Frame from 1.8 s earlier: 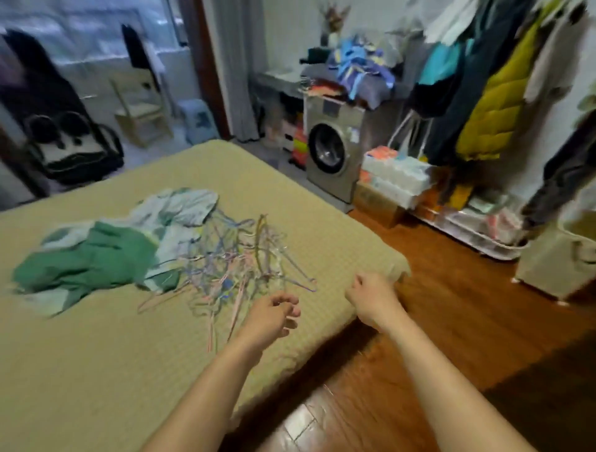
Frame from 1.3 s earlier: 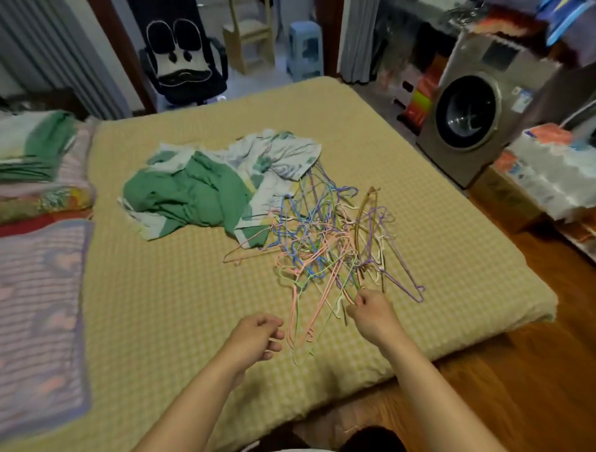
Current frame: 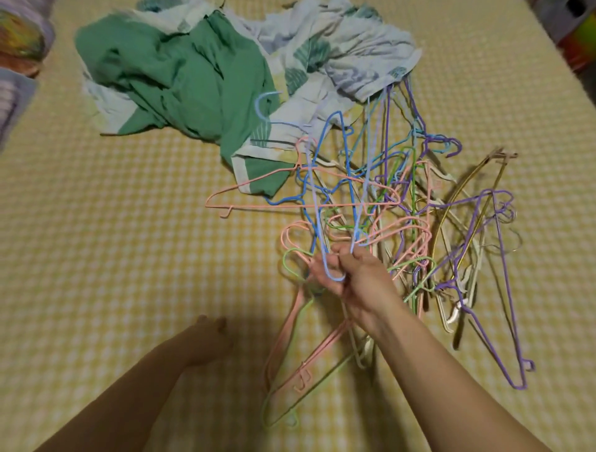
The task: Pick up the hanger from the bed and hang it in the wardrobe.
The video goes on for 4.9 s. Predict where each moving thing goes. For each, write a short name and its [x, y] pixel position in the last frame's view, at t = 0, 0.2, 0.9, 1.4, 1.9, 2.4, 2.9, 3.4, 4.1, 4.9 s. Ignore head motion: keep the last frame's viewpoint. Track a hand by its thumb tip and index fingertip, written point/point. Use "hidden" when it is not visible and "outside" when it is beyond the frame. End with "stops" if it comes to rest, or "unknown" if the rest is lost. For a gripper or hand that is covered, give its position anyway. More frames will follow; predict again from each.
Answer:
light blue hanger: [333, 182] [240, 188] [181, 245] [143, 267] hidden hidden hidden hidden hidden hidden
light green hanger: [343, 322] [343, 322] [342, 313] [387, 353] outside hidden hidden hidden hidden hidden
left hand: [230, 329]/[224, 318] [237, 262]/[263, 261] [191, 317]/[187, 299] [148, 384]/[142, 341] outside unknown
right hand: [335, 249]/[330, 249] [265, 295]/[253, 298] [296, 328]/[316, 310] [412, 328]/[402, 337] outside unknown

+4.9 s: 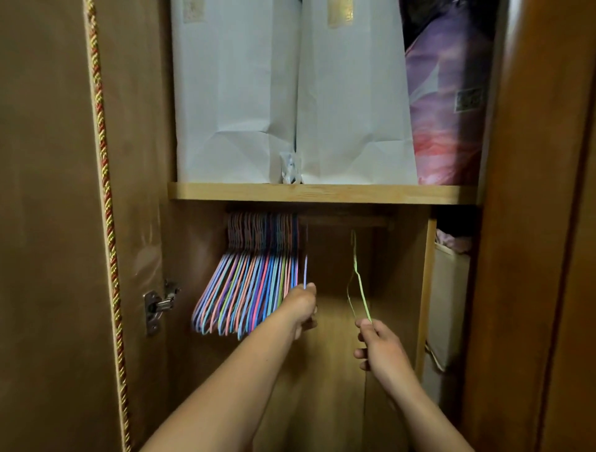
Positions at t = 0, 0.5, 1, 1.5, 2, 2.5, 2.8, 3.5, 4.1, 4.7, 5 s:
light blue hanger: [305, 270] [299, 287] stops
light green hanger: [359, 289] [352, 281] [314, 278] [303, 278] [306, 286] stops
left hand: [311, 283]/[314, 289] [310, 334]/[306, 331] [275, 355]/[275, 352] [263, 350]/[267, 353] [184, 451]/outside unknown
right hand: [364, 318]/[353, 323] [357, 301]/[346, 305] [317, 284]/[313, 295] [292, 295]/[297, 301] [180, 394]/[171, 387] unknown

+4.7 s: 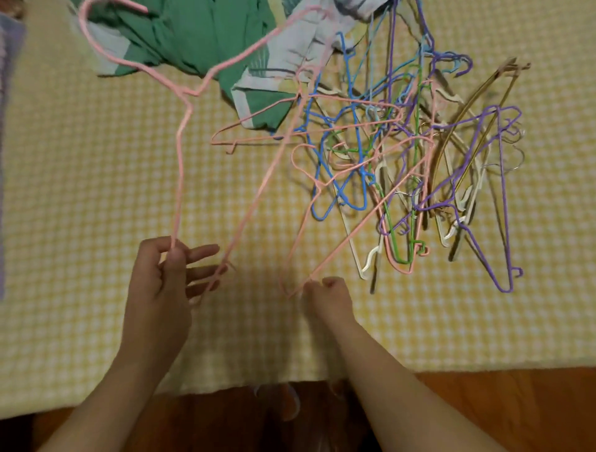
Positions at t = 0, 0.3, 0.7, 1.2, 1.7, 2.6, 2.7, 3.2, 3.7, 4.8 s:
pink hanger: [233, 140] [161, 202] [207, 193] [397, 162] outside hidden hidden hidden hidden hidden
pink hanger: [346, 205] [345, 205] [356, 221] [557, 288] outside hidden hidden hidden hidden hidden
left hand: [174, 242]/[191, 249] [119, 314]/[136, 315] [168, 290]/[187, 295] [377, 279]/[411, 285] outside unknown
right hand: [308, 284]/[318, 283] [305, 274]/[310, 274] [350, 295]/[355, 290] outside outside unknown

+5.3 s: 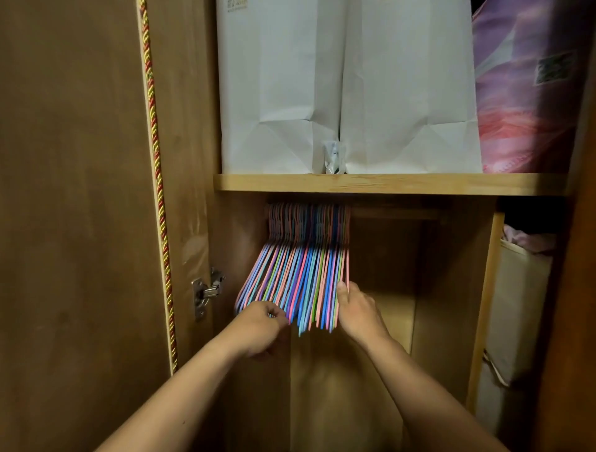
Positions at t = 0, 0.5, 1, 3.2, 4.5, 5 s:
pink hanger: [347, 266] [351, 290] stops
left hand: [286, 315]/[287, 321] [244, 389]/[252, 389] unknown
right hand: [341, 279]/[336, 290] [285, 343]/[273, 327] unknown

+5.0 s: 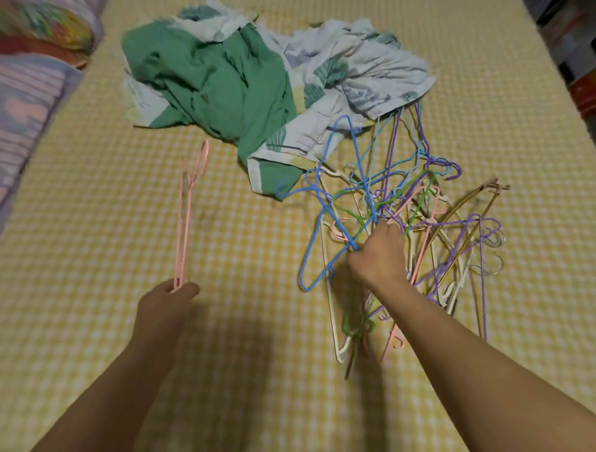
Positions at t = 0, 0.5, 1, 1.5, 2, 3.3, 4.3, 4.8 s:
pink hanger: [186, 219] [177, 138] hidden hidden hidden hidden hidden hidden
bright blue hanger: [345, 186] [499, 198] hidden hidden hidden hidden hidden hidden
left hand: [198, 285]/[196, 284] [164, 313]/[207, 248] outside unknown
right hand: [358, 255]/[376, 233] [484, 336]/[482, 308] unknown

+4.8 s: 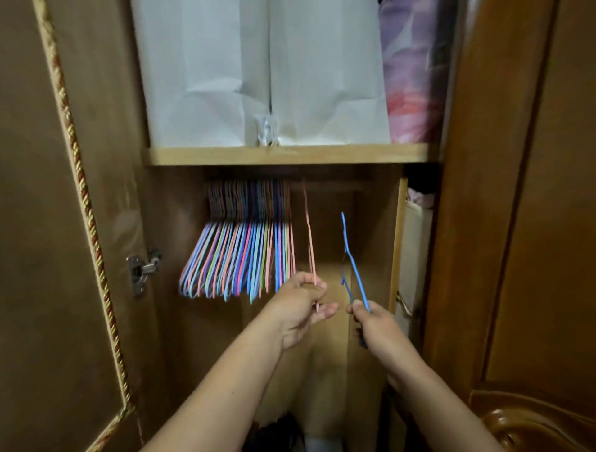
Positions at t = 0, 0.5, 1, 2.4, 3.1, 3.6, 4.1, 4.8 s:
pink hanger: [310, 244] [295, 231] [294, 242] hidden hidden hidden hidden hidden
bright blue hanger: [352, 272] [333, 254] [316, 223] hidden hidden hidden hidden hidden
left hand: [325, 287]/[324, 284] [305, 259]/[304, 257] [293, 274]/[288, 284] unknown
right hand: [355, 296]/[345, 310] [336, 276]/[327, 285] [318, 232]/[311, 246] outside unknown

